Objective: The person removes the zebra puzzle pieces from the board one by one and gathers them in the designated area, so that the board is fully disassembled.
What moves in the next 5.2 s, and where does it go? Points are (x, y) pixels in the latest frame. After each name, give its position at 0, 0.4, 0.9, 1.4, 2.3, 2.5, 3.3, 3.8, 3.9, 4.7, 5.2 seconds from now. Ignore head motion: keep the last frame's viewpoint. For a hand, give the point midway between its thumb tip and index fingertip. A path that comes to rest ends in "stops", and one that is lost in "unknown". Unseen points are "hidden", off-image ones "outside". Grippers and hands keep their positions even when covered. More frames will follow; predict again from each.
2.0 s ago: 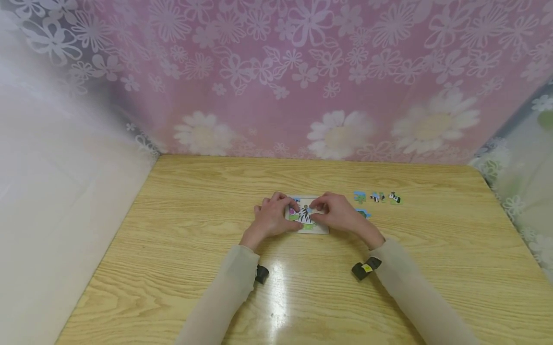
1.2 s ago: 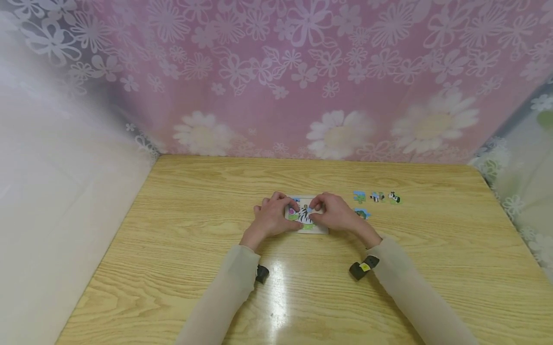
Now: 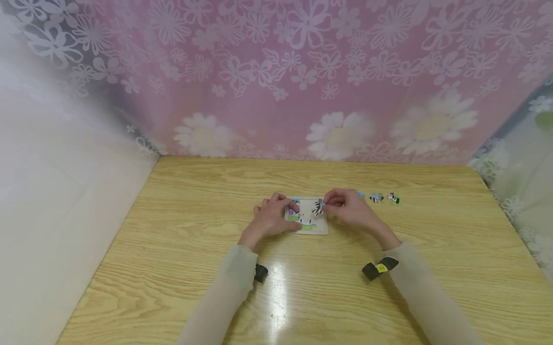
black and white striped puzzle piece: (318, 209) (339, 207) (363, 210) (379, 215) stops
right hand: (328, 206) (348, 205) (372, 207) (388, 211) (390, 209) (387, 209) (345, 213) (324, 219) (321, 221) (316, 225) (315, 225)

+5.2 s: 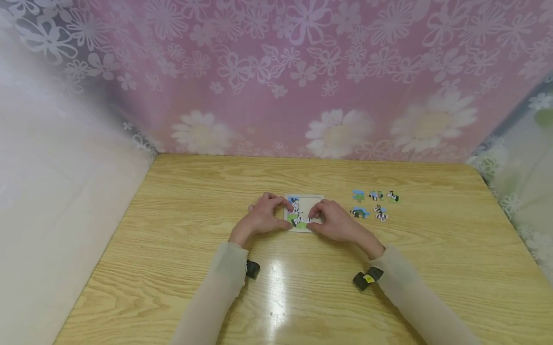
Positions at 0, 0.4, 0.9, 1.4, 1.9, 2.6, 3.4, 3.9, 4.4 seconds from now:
white and green zebra legs puzzle piece: (303, 222) (304, 222) (304, 221) (305, 222) (323, 217) (366, 212) (396, 213) stops
left hand: (298, 218) (298, 218) (299, 217) (299, 217) (299, 218) (298, 218) (298, 218) (298, 218) (294, 207)
right hand: (315, 223) (315, 223) (314, 222) (317, 222) (334, 214) (375, 210) (408, 209) stops

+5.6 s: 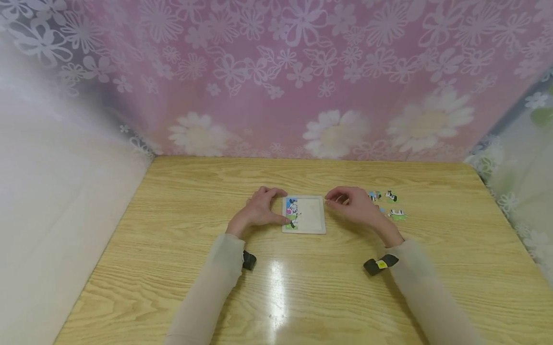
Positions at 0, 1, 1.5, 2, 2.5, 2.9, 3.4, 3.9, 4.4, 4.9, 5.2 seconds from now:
blue zebra head puzzle piece: (291, 202) (291, 202) (291, 202) (290, 202) (290, 202) (291, 201) (290, 201) (302, 198) (326, 207) (346, 217) (357, 223)
right hand: (331, 202) (303, 204) (301, 206) (301, 206) (301, 205) (301, 204) (301, 202) (313, 199) (336, 208) (357, 219) (367, 224)

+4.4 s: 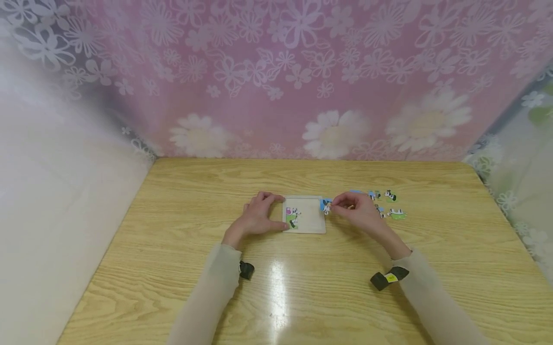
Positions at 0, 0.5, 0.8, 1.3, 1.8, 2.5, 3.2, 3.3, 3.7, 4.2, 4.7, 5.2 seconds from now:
blue zebra head puzzle piece: (326, 206) (346, 216) (356, 222) (361, 229) stops
right hand: (336, 208) (356, 218) (366, 223) (372, 232) (370, 232) (355, 216) (322, 207) (317, 207) (308, 207) (303, 210) stops

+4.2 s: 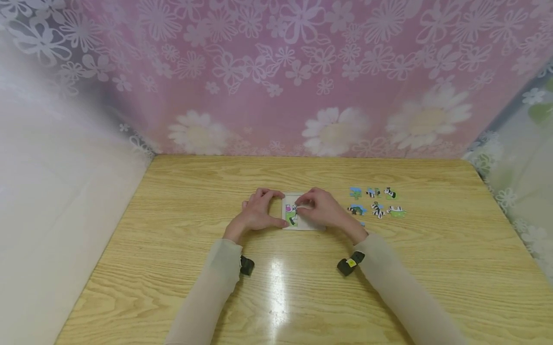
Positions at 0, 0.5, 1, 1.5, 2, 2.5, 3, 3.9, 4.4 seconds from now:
pink zebra muzzle puzzle piece: (291, 208) (291, 208) (291, 208) (303, 205) (323, 205) (345, 207) (363, 218) (381, 229) (382, 228)
right hand: (302, 208) (302, 206) (301, 206) (312, 203) (333, 203) (355, 206) (373, 214) (392, 226) (391, 224)

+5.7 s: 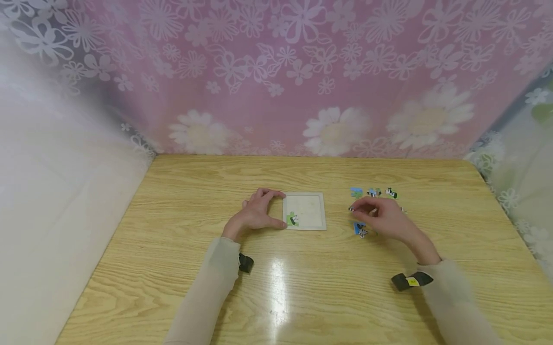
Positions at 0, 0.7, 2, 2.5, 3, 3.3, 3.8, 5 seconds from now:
green corner puzzle piece with hoof: (293, 219) (293, 219) (292, 220) (292, 219) (293, 219) (296, 216) (308, 211) (360, 213)
right hand: (357, 212) (329, 213) (303, 217) (304, 218) (304, 217) (306, 214) (318, 210) (370, 211)

